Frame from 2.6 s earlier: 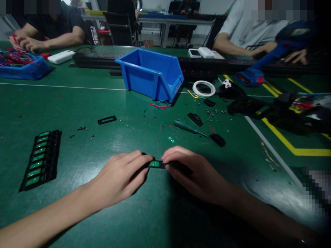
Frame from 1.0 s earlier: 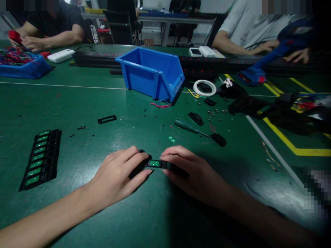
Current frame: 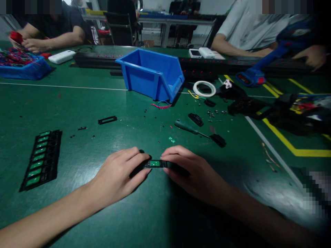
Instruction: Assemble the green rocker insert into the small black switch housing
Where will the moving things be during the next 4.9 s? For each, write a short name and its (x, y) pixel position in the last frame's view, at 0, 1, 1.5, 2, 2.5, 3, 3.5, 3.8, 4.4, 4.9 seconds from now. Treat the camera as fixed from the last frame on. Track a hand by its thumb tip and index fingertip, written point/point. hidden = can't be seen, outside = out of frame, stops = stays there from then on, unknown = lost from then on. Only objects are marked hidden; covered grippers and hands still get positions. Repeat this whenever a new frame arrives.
black switch housing with green insert: (156, 164) (156, 164) (156, 164) (155, 165) (156, 163) (155, 164) (155, 162) (156, 162) (157, 164) (160, 179)
left hand: (148, 171)/(151, 161) (148, 170)/(152, 160) (148, 170)/(152, 161) (148, 170)/(152, 160) (148, 169)/(152, 160) (146, 168)/(151, 159) (146, 168)/(151, 160) (147, 168)/(151, 160) (148, 171)/(150, 165) (150, 186)/(154, 177)
right hand: (169, 170)/(159, 164) (169, 171)/(159, 164) (169, 170)/(158, 165) (170, 171)/(159, 165) (169, 171)/(158, 164) (169, 170)/(159, 164) (168, 170)/(158, 163) (168, 168)/(158, 165) (165, 177)/(162, 169) (161, 187)/(172, 183)

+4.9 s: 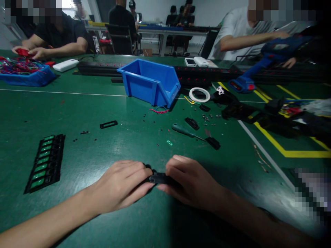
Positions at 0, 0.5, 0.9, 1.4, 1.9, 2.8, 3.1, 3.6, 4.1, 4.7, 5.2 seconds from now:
left hand: (149, 185)/(153, 177) (153, 190)/(151, 181) (152, 188)/(147, 184) (152, 189)/(152, 178) (152, 188)/(153, 178) (151, 188)/(151, 180) (150, 187)/(150, 181) (150, 186)/(145, 184) (149, 186)/(149, 180) (149, 186)/(154, 174) (147, 184)/(153, 173)
right hand: (160, 186)/(170, 183) (160, 193)/(170, 189) (160, 192)/(170, 187) (159, 189)/(169, 185) (160, 190)/(170, 187) (158, 190)/(169, 185) (158, 189)/(170, 186) (159, 189)/(171, 186) (159, 188)/(172, 187) (160, 187)/(174, 187) (160, 194)/(173, 189)

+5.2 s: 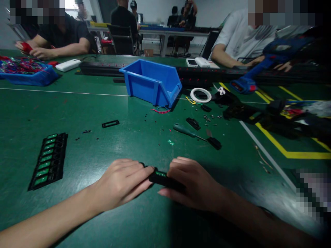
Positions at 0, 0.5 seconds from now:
right hand: (161, 193)/(175, 188) (162, 186)/(175, 187)

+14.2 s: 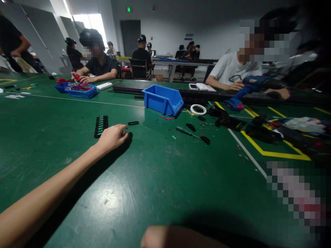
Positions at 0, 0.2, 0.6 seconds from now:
left hand: (128, 133)/(127, 130) (138, 124)/(135, 120) (140, 122)/(135, 122)

